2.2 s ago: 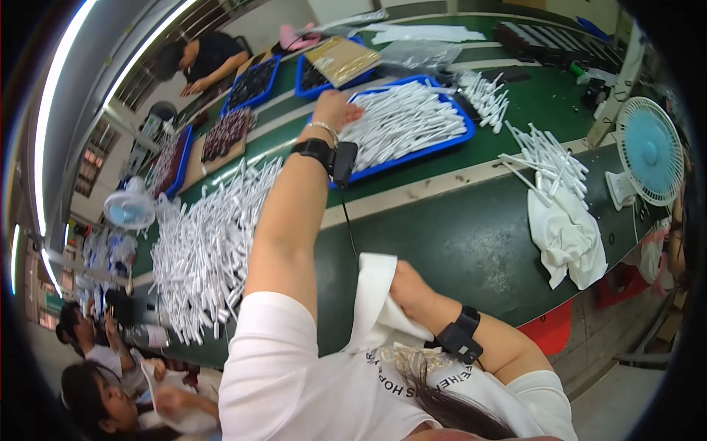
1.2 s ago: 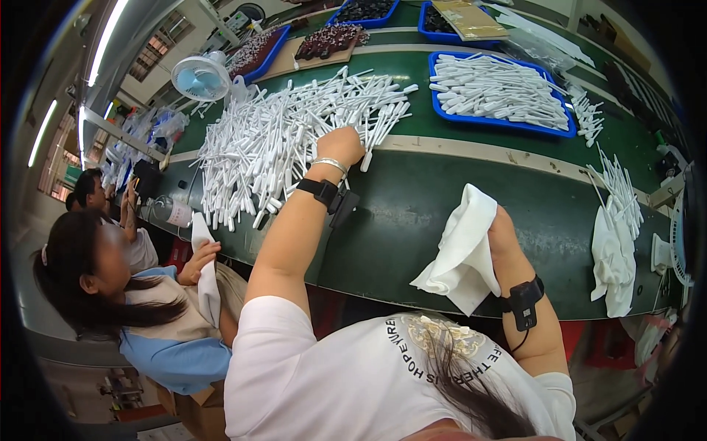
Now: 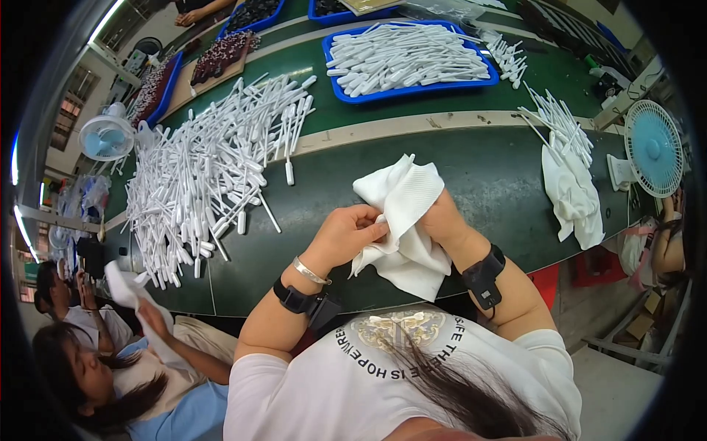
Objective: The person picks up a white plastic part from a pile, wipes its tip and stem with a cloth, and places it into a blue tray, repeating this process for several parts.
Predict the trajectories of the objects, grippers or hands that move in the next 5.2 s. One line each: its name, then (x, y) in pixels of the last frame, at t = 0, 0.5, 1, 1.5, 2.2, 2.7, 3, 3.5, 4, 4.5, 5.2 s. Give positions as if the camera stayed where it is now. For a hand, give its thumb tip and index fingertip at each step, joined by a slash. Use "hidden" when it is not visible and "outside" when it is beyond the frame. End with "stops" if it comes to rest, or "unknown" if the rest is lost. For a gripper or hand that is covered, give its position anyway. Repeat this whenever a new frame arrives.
white wiping cloth: (402, 220) (403, 222) (401, 223) (400, 226) (406, 227) (389, 240) (396, 247) (382, 249) (392, 245) (415, 230) (407, 236)
white plastic stem part: (382, 217) (380, 179) (395, 181) (406, 189) (399, 179) (361, 215) (354, 213) (354, 211) (355, 207) (347, 191) (333, 195)
left hand: (383, 227)/(385, 223) (378, 214)/(383, 216) (390, 226)/(391, 221) (385, 228)/(380, 222) (373, 214)/(383, 219) (345, 195)/(351, 195) (321, 193)/(326, 199) (336, 187)/(338, 199) (325, 182)/(330, 196) (315, 183)/(315, 193) (295, 179)/(295, 193)
right hand: (401, 199)/(394, 176) (422, 175)/(395, 178) (390, 205)/(386, 186) (388, 207)/(382, 192) (399, 194)/(390, 187) (380, 227)/(371, 217) (388, 228)/(378, 224) (379, 228)/(369, 221) (389, 219)/(375, 216) (421, 180)/(410, 174) (407, 199)/(395, 190)

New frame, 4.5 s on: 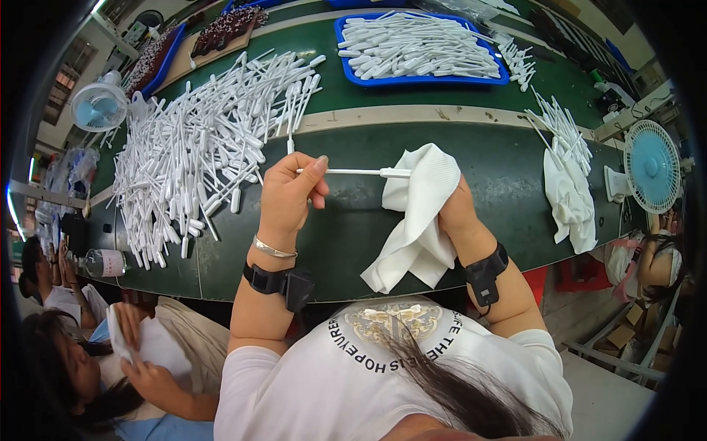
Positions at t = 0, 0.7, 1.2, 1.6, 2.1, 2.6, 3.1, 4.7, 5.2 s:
white wiping cloth: (420, 218) (412, 224) (393, 239) (392, 237) (392, 241) (390, 237) (391, 248) stops
white plastic stem part: (356, 172) (341, 175) (350, 170) (343, 165) (346, 165) (333, 163) hidden (342, 168) (342, 167)
left hand: (322, 161)/(321, 172) (302, 155)/(299, 170) (371, 184)/(370, 187) (365, 176)/(363, 182) (361, 172)/(364, 179) (348, 166)/(349, 174) unknown
right hand: (430, 168)/(419, 161) (415, 186)/(402, 176) (392, 210)/(375, 205) (391, 206)/(378, 199) (383, 213)/(370, 206) (395, 200)/(384, 180) (385, 209)/(384, 202) (390, 207)/(373, 202) (390, 208)/(374, 203)

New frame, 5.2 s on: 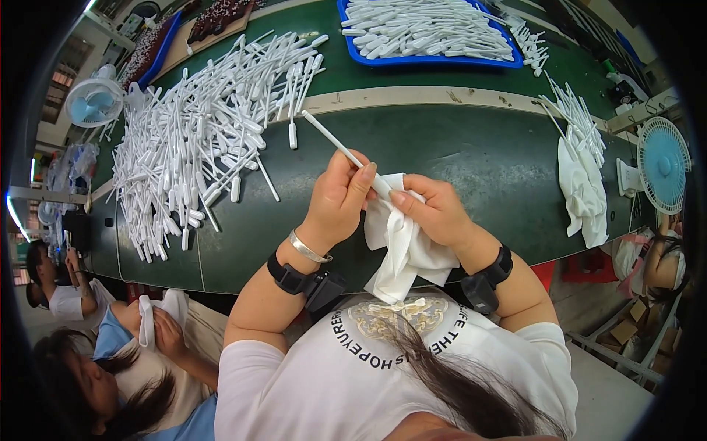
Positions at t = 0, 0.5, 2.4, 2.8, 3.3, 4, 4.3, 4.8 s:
white plastic stem part: (347, 153) (348, 153) (346, 151) (336, 150) (346, 152) (348, 153) (364, 156) (336, 155)
left hand: (370, 167)/(368, 170) (369, 166)/(367, 169) (364, 162)/(362, 168) (345, 148)/(350, 157) (367, 163)/(367, 166) (369, 165)/(368, 169) (383, 171)/(378, 173) (352, 157)/(354, 159)
right hand: (399, 198)/(382, 191) (397, 201)/(383, 194) (403, 197)/(389, 181) (394, 208)/(383, 194) (404, 193)/(403, 188) (394, 193)/(391, 187) (393, 191)/(394, 189) (396, 190)/(394, 180)

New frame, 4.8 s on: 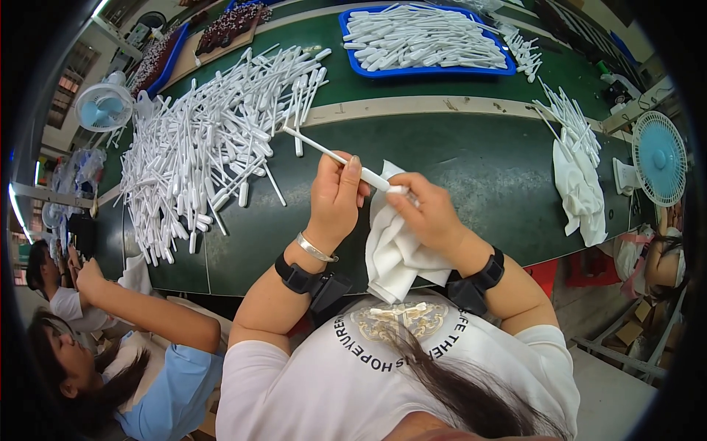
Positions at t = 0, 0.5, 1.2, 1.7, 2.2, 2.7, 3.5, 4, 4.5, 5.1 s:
white wiping cloth: (398, 243) (403, 244) (406, 245) (408, 247) (413, 246) (416, 238) (415, 217) (409, 221) (416, 215) (412, 202)
white plastic stem part: (339, 160) (357, 160) (362, 162) (360, 162) (355, 166) (361, 171) (390, 11) hidden hidden hidden
white plastic stem part: (297, 128) (297, 128) (297, 128) (297, 128) (297, 128) (297, 128) (297, 128) (297, 128) (297, 128) (293, 152)
left hand: (354, 161)/(356, 164) (377, 175)/(375, 176) (382, 177)/(382, 178) (379, 178)/(380, 180) (368, 171)/(372, 174) (325, 158)/(328, 156) (396, 21)/(395, 23) (374, 18)/(372, 17) (259, 164)/(257, 165) (298, 173)/(294, 182)
right hand: (396, 193)/(393, 184) (397, 197)/(389, 188) (399, 197)/(394, 189) (401, 201)/(401, 196) (409, 181)/(403, 187) (410, 186)/(405, 178) (417, 150)/(412, 151) (403, 166)/(403, 149) (427, 184)/(435, 172) (429, 165)/(420, 156)

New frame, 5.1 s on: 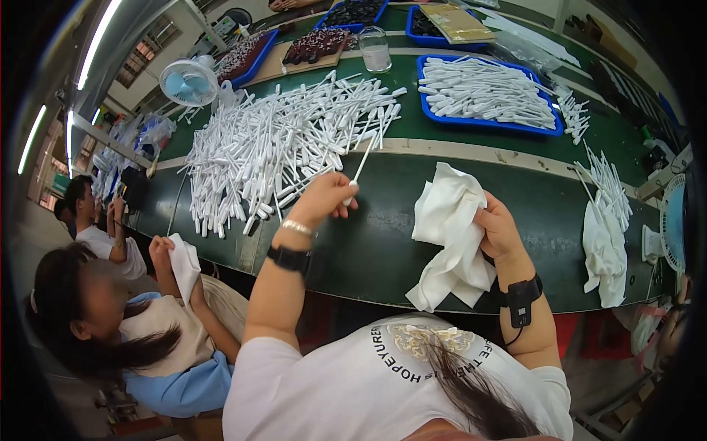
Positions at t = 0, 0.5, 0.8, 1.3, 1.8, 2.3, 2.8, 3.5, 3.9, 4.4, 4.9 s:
white wiping cloth: (451, 235) (455, 226) (452, 222) (443, 237) (444, 237) (471, 218) (442, 223) (444, 245) (441, 251) (451, 245) (455, 246)
white plastic stem part: (359, 172) (428, 158) (433, 158) (456, 188) (460, 198) (459, 203) (441, 186) (417, 199) (424, 212) (410, 200) (427, 210)
left hand: (358, 192)/(352, 199) (424, 197)/(422, 196) (424, 201)/(421, 198) (442, 225)/(443, 218) (439, 234)/(441, 225) (440, 227)/(441, 227) (437, 224)/(446, 220) (396, 183)/(398, 186) (421, 215)/(420, 215) (388, 189)/(389, 187) (396, 212)/(397, 208)
right hand: (470, 205)/(464, 196) (477, 196)/(473, 184) (480, 195)/(475, 181) (448, 220)/(442, 213) (449, 212)/(441, 206) (483, 196)/(473, 188) (451, 220)/(440, 204) (448, 223)/(439, 217) (439, 231)/(435, 222) (457, 214)/(444, 210) (452, 213)/(442, 215)

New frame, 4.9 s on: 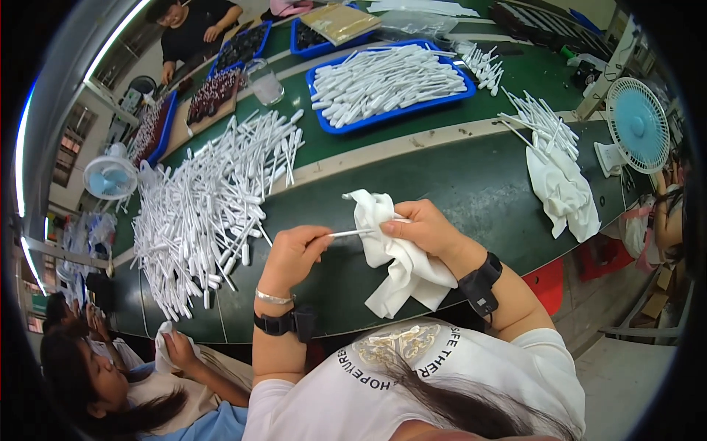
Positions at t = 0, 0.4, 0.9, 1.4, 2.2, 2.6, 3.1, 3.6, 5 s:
white wiping cloth: (398, 254) (401, 242) (415, 230) (402, 261) (398, 260) (399, 261) (398, 260) (388, 250) (392, 259)
white plastic stem part: (353, 233) (358, 232) (358, 194) (357, 57) hidden hidden hidden hidden hidden
white plastic stem part: hidden hidden hidden hidden hidden hidden (235, 249) (312, 219) (377, 225)
left hand: (329, 241)/(329, 237) (329, 244)/(327, 240) (325, 197)/(327, 199) (370, 70)/(368, 75) (251, 221)/(253, 217) (230, 242)/(229, 236) (232, 266)/(225, 261) (322, 254)/(326, 246) (369, 254)/(368, 250)
right hand: (382, 224)/(375, 227) (399, 194)/(388, 204) (427, 168)/(402, 177) (382, 206)/(371, 221) (384, 208)/(370, 220) (387, 210)/(372, 221) (389, 207)/(373, 218) (395, 203)/(373, 200) (372, 235)/(368, 234)

